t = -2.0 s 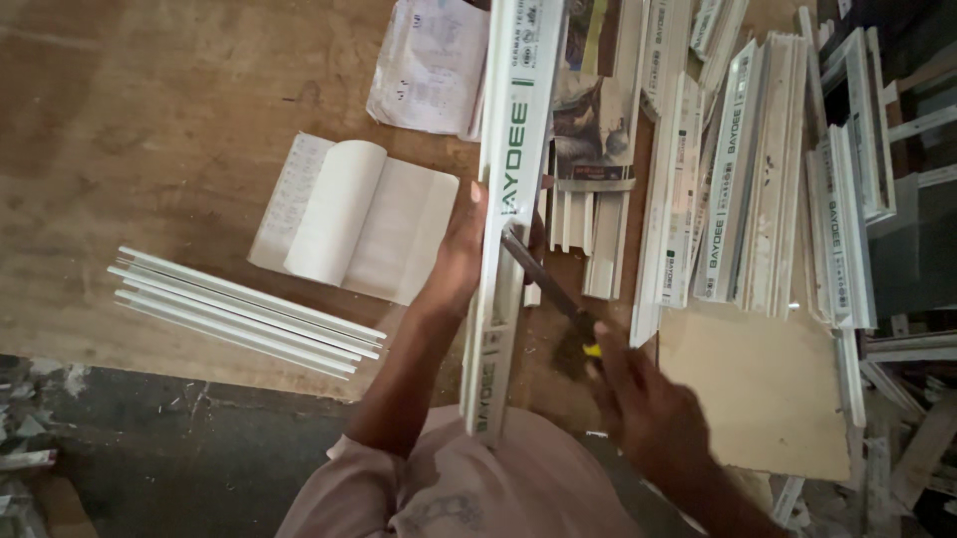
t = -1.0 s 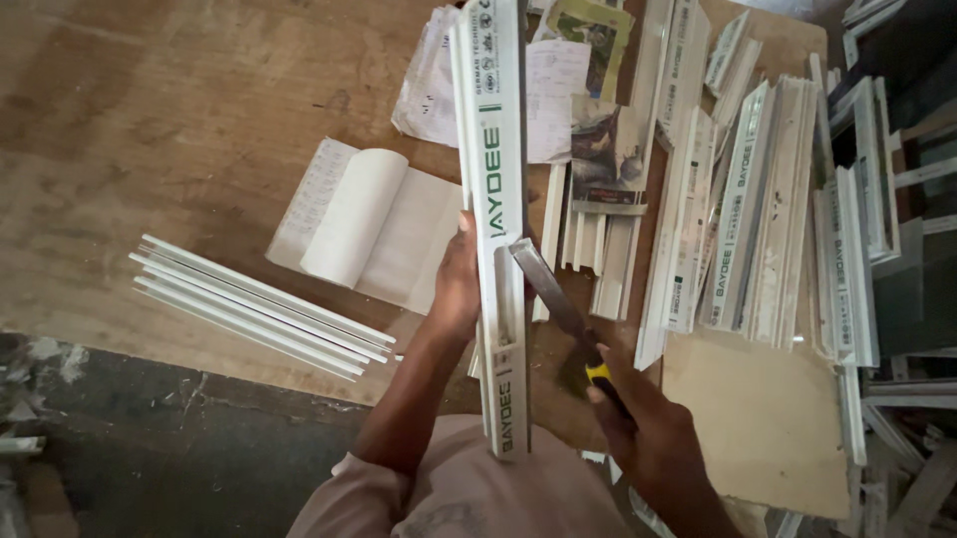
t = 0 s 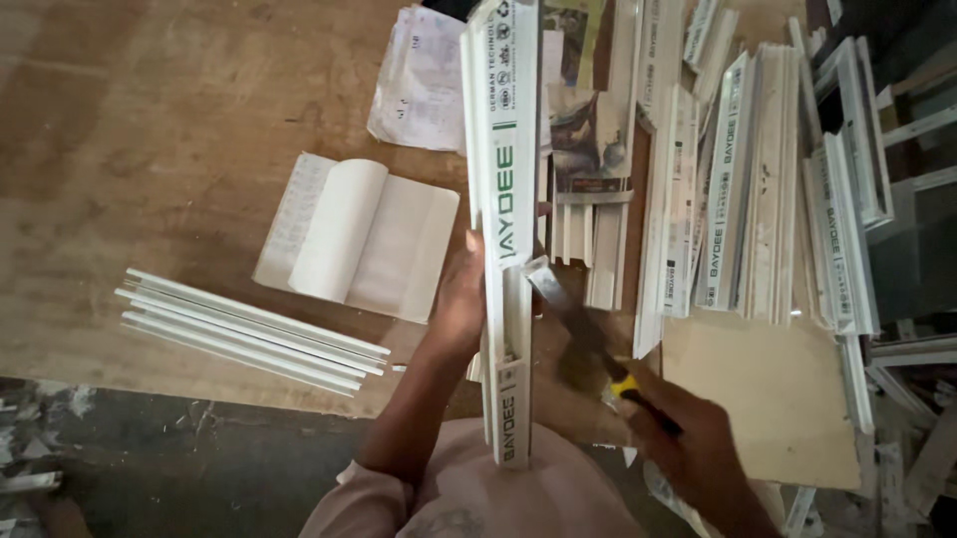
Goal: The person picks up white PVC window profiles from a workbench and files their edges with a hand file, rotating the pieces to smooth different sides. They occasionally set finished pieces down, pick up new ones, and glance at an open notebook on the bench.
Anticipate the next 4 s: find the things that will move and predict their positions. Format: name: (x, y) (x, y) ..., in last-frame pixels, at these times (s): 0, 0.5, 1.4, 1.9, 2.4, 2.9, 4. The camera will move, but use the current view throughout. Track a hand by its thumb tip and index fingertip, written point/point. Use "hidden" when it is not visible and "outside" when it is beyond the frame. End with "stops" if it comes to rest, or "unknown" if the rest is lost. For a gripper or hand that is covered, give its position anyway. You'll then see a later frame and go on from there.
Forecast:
white BAYDEE PVC profile with slot: (505, 224) (486, 229) (467, 228) (491, 234) (478, 229) (431, 224) (449, 234)
hand file with yellow and black handle: (610, 368) (568, 376) (581, 375) (587, 381) (587, 321) (620, 363) (528, 381)
left hand: (471, 232)/(536, 213) (456, 232)/(510, 215) (431, 229)/(492, 207) (460, 240)/(516, 216) (447, 217)/(505, 221) (395, 223)/(465, 211) (399, 240)/(474, 193)
right hand: (634, 413)/(633, 367) (570, 420)/(584, 375) (599, 413)/(603, 369) (595, 419)/(603, 372) (611, 369)/(602, 310) (622, 406)/(629, 363) (547, 416)/(536, 393)

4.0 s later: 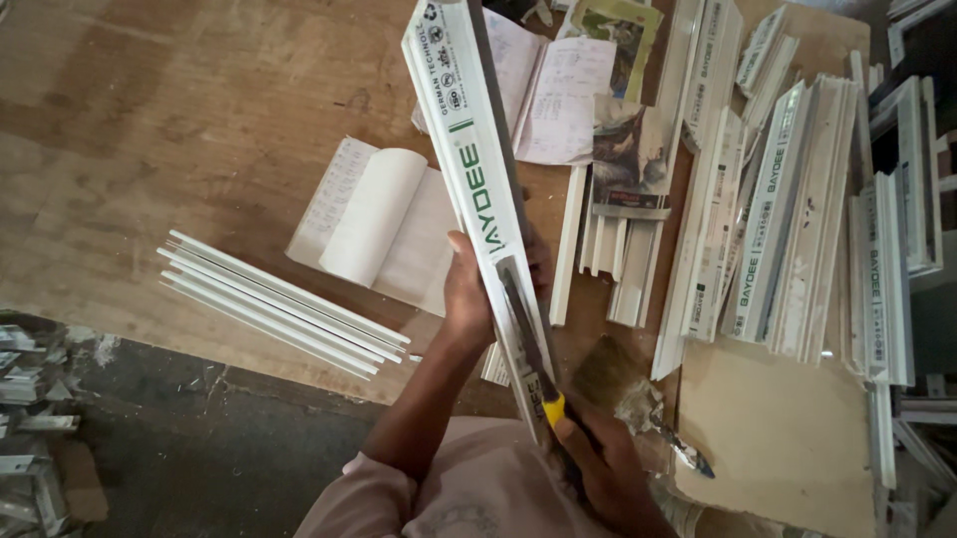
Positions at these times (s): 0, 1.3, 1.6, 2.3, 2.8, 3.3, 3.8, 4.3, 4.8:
white BAYDEE PVC profile with slot: (490, 232) (498, 225) (501, 221) (560, 231) (565, 232) (576, 241) (571, 239) (562, 237) (569, 230)
hand file with yellow and black handle: (546, 389) (544, 388) (579, 383) (606, 362) (611, 370) stops
left hand: (442, 232)/(519, 194) (457, 230)/(522, 186) (454, 221)/(547, 226) (547, 271)/(516, 243) (552, 270)/(541, 267) (521, 274)/(527, 238) (558, 286)/(539, 249) (556, 276)/(537, 272) (560, 272)/(545, 269)
right hand: (562, 426)/(552, 402) (565, 410)/(540, 422) (562, 415)/(563, 399) (558, 382)/(576, 374) (561, 383)/(579, 381) (565, 389)/(583, 387) (563, 388)/(581, 389) (563, 386)/(580, 389) (563, 382)/(568, 374)

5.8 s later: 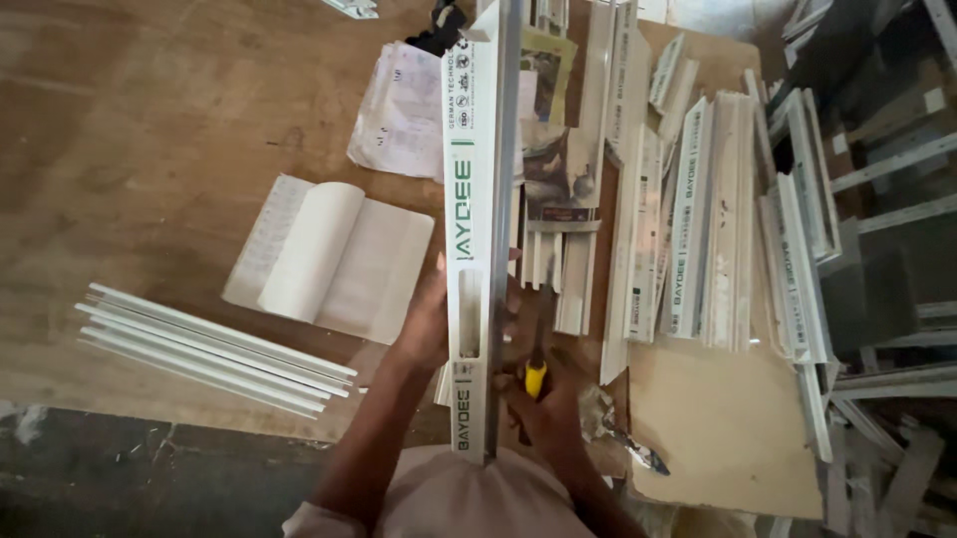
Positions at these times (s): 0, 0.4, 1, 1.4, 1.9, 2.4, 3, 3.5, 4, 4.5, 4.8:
white BAYDEE PVC profile with slot: (477, 239) (475, 241) (466, 236) (518, 241) (524, 262) (494, 256) (561, 385) (518, 319) (525, 306) (476, 297) (502, 294)
hand file with yellow and black handle: (537, 363) (554, 373) (519, 387) (540, 392) (540, 396) (592, 411) (522, 420) (563, 404) (570, 392) (534, 399) (530, 396)
left hand: (440, 253)/(517, 251) (447, 258)/(497, 259) (440, 246)/(479, 245) (492, 283)/(505, 256) (492, 279)/(519, 277) (456, 257)/(500, 288) (539, 326)/(548, 338) (484, 268)/(533, 297) (548, 328)/(553, 286) (499, 290)/(489, 260) (529, 308)/(497, 257)
right hand: (505, 379)/(517, 377) (559, 409)/(547, 370) (528, 440)/(528, 387) (534, 432)/(547, 404) (533, 432)/(544, 414) (581, 454)/(592, 425) (527, 464)/(530, 437) (565, 447)/(559, 400) (572, 432)/(566, 380) (537, 403)/(527, 386) (509, 408)/(515, 397)

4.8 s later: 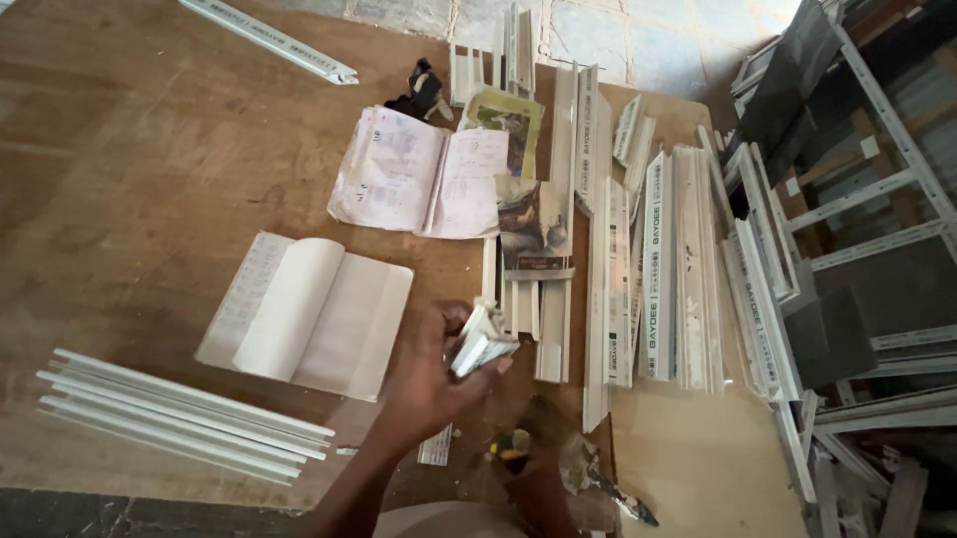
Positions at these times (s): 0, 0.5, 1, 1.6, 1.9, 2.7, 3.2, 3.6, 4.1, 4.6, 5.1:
white BAYDEE PVC profile with slot: (476, 351) (449, 405) (428, 481) (446, 503) (446, 505) (442, 498) (432, 490) (430, 486) (442, 483) (448, 487) (433, 499)
hand file with yellow and black handle: (511, 448) (514, 496) (560, 489) (741, 474) (730, 451) (701, 471) outside outside (575, 506) (585, 502) (583, 516)
left hand: (502, 364)/(470, 315) (473, 375)/(488, 351) (512, 393)/(513, 363) (523, 433)/(518, 394) (525, 428)/(523, 394) (495, 403)/(506, 400) (496, 436)/(488, 380) (504, 445)/(492, 385) (527, 436)/(539, 369) (533, 440)/(548, 386) (523, 457)/(537, 397)
right hand: (491, 463)/(497, 449) (472, 474)/(472, 455) (525, 414)/(523, 400) (623, 423)/(601, 401) (613, 408)/(588, 389) (574, 430)/(555, 412) (565, 468)/(549, 435) (524, 451)/(515, 436) (531, 442)/(528, 406) (522, 453)/(522, 396) (527, 464)/(529, 417)

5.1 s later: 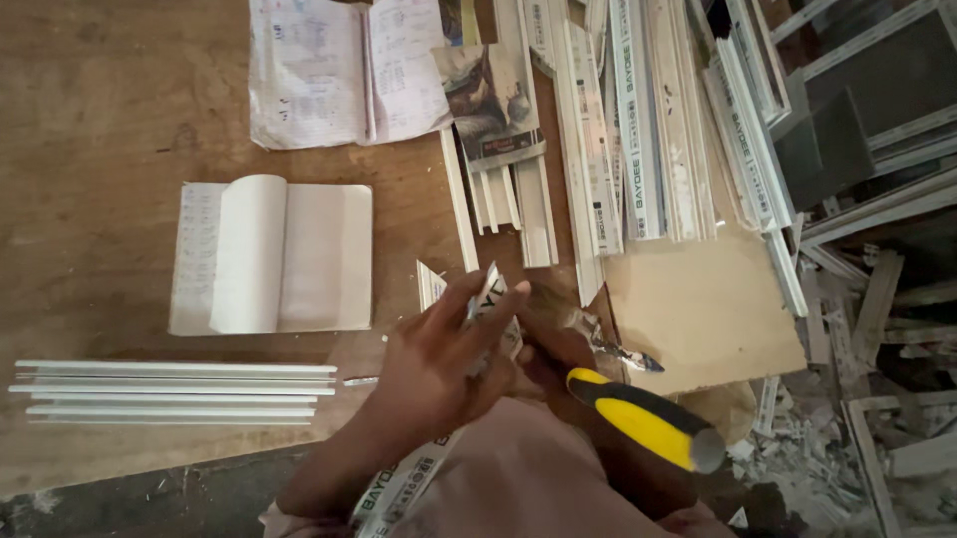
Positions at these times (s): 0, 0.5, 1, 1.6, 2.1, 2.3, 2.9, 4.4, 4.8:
white BAYDEE PVC profile with slot: (437, 411) (436, 419) (437, 416) (433, 402) (438, 392) (439, 391) (428, 383) (404, 483) (408, 492)
hand file with yellow and black handle: (591, 387) (584, 385) (582, 384) (578, 377) (579, 368) (581, 368) (571, 375) (652, 527) (636, 531)
left hand: (518, 352)/(518, 290) (510, 341)/(516, 282) (502, 336)/(517, 279) (511, 354)/(476, 307) (482, 314)/(464, 303) (434, 298)/(423, 292) (475, 336)/(426, 253) (476, 382)/(516, 391) (486, 387)/(524, 369)
right hand: (527, 352)/(520, 307) (517, 348)/(512, 297) (516, 348)/(510, 299) (514, 354)/(502, 307) (514, 344)/(499, 304) (518, 324)/(505, 308) (506, 357)/(486, 324) (574, 468)/(556, 438) (567, 459)/(558, 434)

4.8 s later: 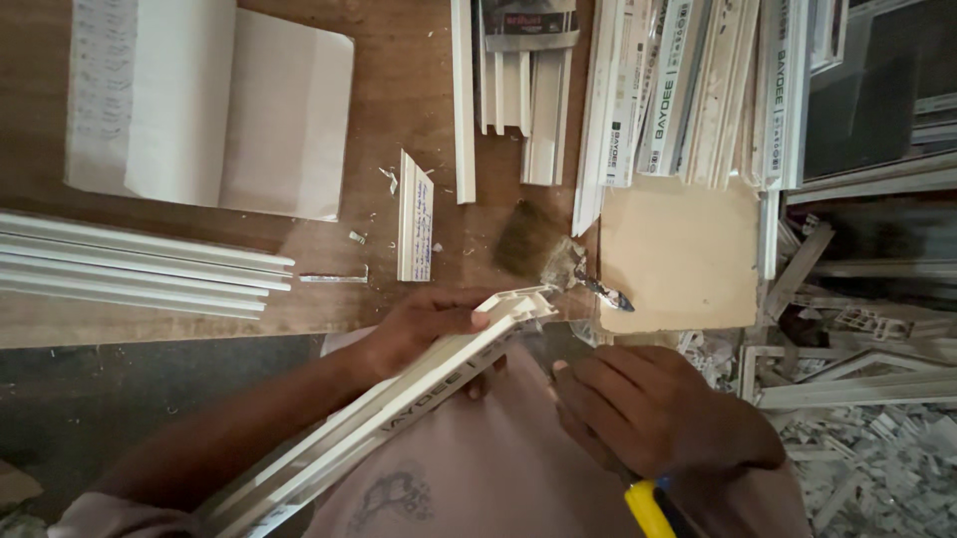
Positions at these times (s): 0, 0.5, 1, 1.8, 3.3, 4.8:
white BAYDEE PVC profile with slot: (381, 415) (385, 411) (391, 401) (385, 384) (365, 309) (358, 248)
hand file with yellow and black handle: (640, 493) (617, 494) (655, 384) (502, 346) (643, 369) (642, 200)
left hand: (485, 316)/(523, 300) (486, 321)/(519, 312) (476, 309)/(511, 309) (459, 283)/(496, 275) (402, 185)/(461, 173) (183, 270)/(194, 244)
right hand: (570, 409)/(568, 384) (558, 401)/(557, 378) (602, 328)/(604, 314) (505, 314)/(533, 275) (582, 349)/(564, 290) (588, 173)/(586, 184)

